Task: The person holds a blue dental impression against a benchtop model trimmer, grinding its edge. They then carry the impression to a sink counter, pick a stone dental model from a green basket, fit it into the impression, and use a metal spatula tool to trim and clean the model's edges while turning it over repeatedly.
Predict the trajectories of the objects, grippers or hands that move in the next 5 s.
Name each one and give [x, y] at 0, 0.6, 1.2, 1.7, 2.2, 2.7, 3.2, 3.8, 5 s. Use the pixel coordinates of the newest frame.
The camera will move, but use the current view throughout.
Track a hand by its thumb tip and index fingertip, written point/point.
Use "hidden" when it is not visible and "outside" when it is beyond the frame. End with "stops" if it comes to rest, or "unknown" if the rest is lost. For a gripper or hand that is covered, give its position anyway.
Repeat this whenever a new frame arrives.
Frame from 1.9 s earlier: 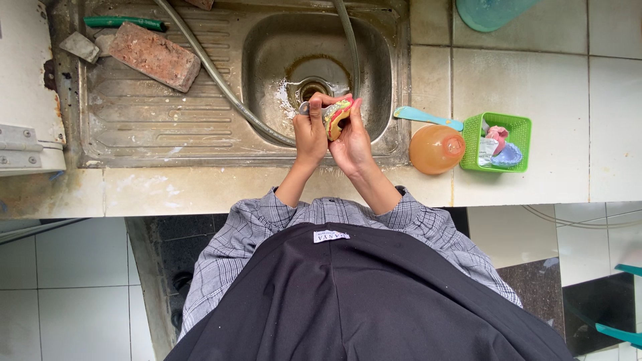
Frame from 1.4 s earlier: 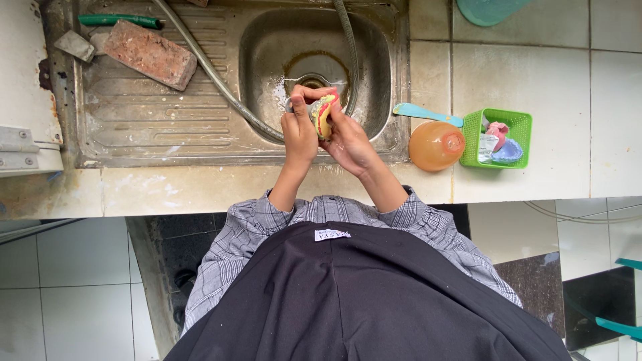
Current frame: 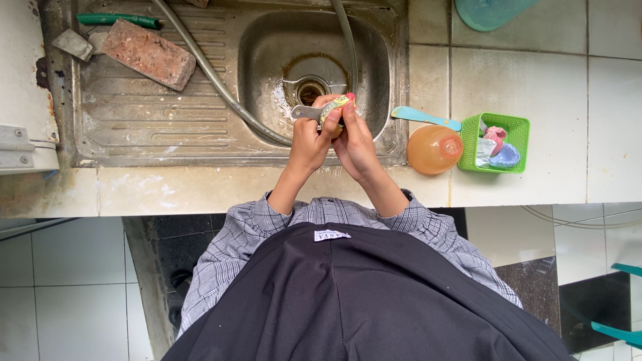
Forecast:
yellow dental model in metal impression tray: [335, 112] [338, 113] [339, 117] [335, 126] [343, 128] [332, 135] [329, 137] [335, 131] [339, 127]
left hand: [336, 110]/[339, 101] [332, 112]/[344, 103] [318, 106]/[308, 90] [354, 133]/[340, 103] [327, 112]/[345, 104] [319, 113]/[322, 111] [319, 119]/[318, 113] [314, 116]/[312, 104] [338, 123]/[340, 113]
right hand: [356, 103]/[331, 103] [358, 112]/[334, 107] [334, 127]/[338, 109] [328, 137]/[333, 111] [335, 141]/[339, 110] [331, 145]/[332, 127] [334, 146]/[332, 131] [339, 139]/[338, 123] [348, 136]/[341, 123]

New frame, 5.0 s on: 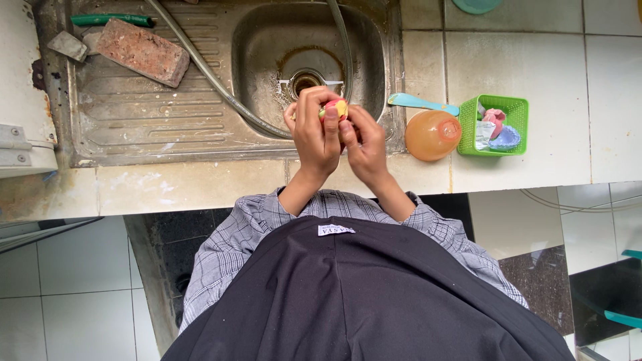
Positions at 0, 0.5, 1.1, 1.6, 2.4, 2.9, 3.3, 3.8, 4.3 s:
yellow dental model in metal impression tray: [334, 112] [328, 125] [328, 130] [330, 113] [323, 131] [333, 135] [368, 130] [460, 130] [503, 129]
left hand: [332, 106]/[335, 98] [306, 113]/[323, 114] [306, 122]/[324, 114] [287, 95]/[307, 96] [280, 103]/[304, 115] [298, 108]/[321, 120] [332, 101]/[354, 117] [447, 98]/[449, 105] [512, 92]/[499, 98]
right hand: [343, 121]/[336, 110] [338, 130]/[327, 117] [336, 138]/[328, 120] [344, 121]/[335, 103] [325, 148]/[321, 117] [342, 143]/[333, 122] [379, 141]/[371, 121] [482, 133]/[463, 120] [519, 134]/[504, 117]

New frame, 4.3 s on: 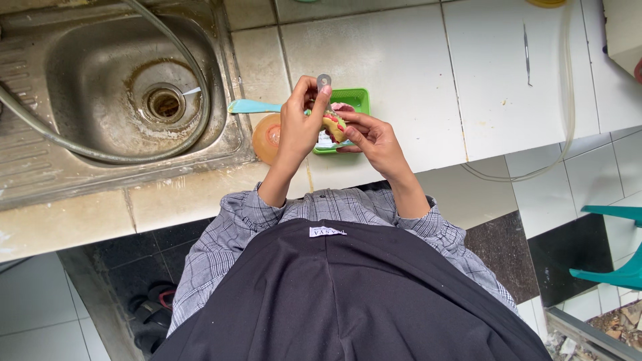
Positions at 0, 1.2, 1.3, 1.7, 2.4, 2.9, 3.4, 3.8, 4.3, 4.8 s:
yellow dental model in metal impression tray: [334, 125] [343, 114] [346, 103] [351, 105] [368, 111] [363, 116] [351, 111] [353, 112] [353, 119] [352, 120]
left hand: [326, 87]/[323, 93] [335, 81]/[344, 86] [332, 87]/[341, 79] [354, 105]/[349, 83] [372, 120]/[365, 102] [369, 120]/[360, 102] [350, 112]/[344, 102] [356, 114]/[347, 97] [355, 122]/[348, 101] [352, 122]/[348, 104]
right hand: [348, 129]/[338, 112] [361, 114]/[342, 107] [368, 109]/[346, 100] [386, 93]/[352, 93] [384, 90]/[360, 99] [377, 97]/[352, 101] [371, 100]/[360, 103] [375, 106]/[353, 106] [378, 105]/[354, 109] [375, 109]/[355, 112]

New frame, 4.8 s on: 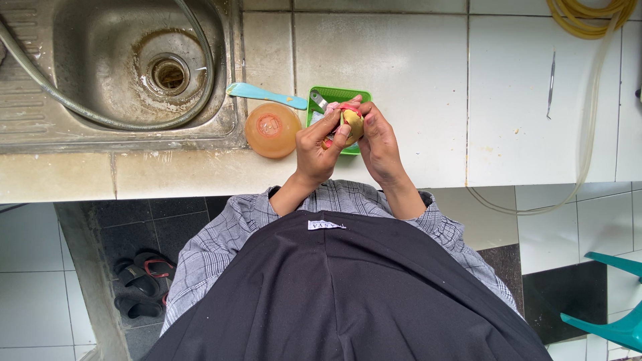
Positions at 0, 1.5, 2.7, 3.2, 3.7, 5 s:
yellow dental model in metal impression tray: [347, 123] [346, 113] [341, 112] stops
thin metal spatula tool: [552, 84] [552, 84] [482, 68] [410, 117] [382, 146] [398, 120]
left hand: [346, 126]/[346, 106] [346, 115]/[344, 95] [336, 107]/[341, 90] [337, 110]/[340, 93] [336, 108]/[337, 90] [330, 105]/[340, 89]
right hand: [373, 115]/[353, 116] [357, 115]/[362, 99] [473, 77]/[475, 66] [386, 117]/[396, 114] [361, 132]/[366, 129] [375, 117]/[385, 113]

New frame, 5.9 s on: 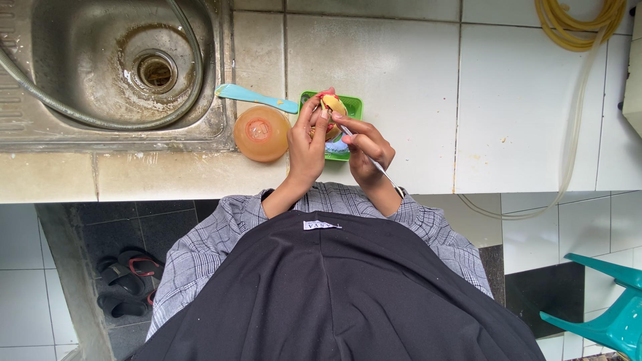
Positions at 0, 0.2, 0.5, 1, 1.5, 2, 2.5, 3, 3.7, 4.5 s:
yellow dental model in metal impression tray: [331, 114] [331, 114] [338, 120] [349, 121] [346, 131] [354, 125] [346, 115] [337, 110] [336, 119] [339, 132]
thin metal spatula tool: [368, 157] [365, 147] [420, 105] [381, 100] [368, 111] [383, 107] [376, 106] [374, 108] [363, 118] [371, 134]
left hand: [325, 111]/[329, 93] [326, 111]/[329, 93] [339, 119]/[339, 96] [351, 126]/[349, 108] [350, 132]/[347, 118] [356, 128]/[356, 112] [341, 118]/[332, 101] [337, 111]/[326, 87] [307, 98]/[322, 108] [310, 102]/[330, 112]
right hand: [345, 139]/[353, 136] [351, 134]/[356, 130] [403, 107]/[391, 104] [375, 117]/[353, 110] [372, 120]/[344, 117] [385, 117]/[355, 112] [376, 114]/[356, 107] [360, 123]/[350, 113] [345, 129]/[347, 118] [346, 136]/[351, 115]

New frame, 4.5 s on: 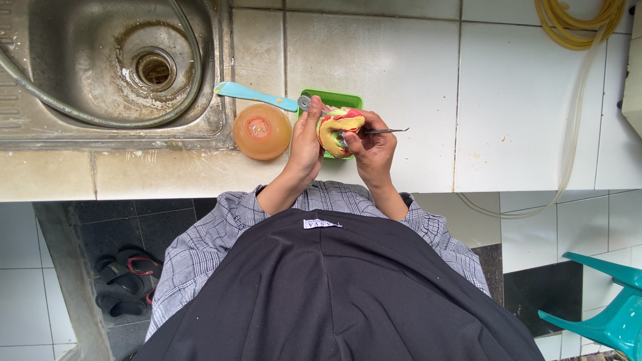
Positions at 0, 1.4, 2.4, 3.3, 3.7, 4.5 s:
yellow dental model in metal impression tray: [339, 130] [336, 134] [332, 139] [328, 127] [335, 112] [346, 126]
thin metal spatula tool: [371, 132] [351, 168] [345, 173] [371, 152] [375, 146] [384, 133]
left hand: [310, 100]/[330, 110] [332, 116]/[338, 110] [326, 117]/[331, 111] [311, 99]/[319, 73] [333, 115]/[331, 99] [346, 126]/[350, 108]
right hand: [346, 134]/[351, 113] [322, 146]/[333, 116] [325, 151]/[329, 122] [347, 138]/[335, 119] [369, 119]/[349, 109] [378, 111]/[348, 110]

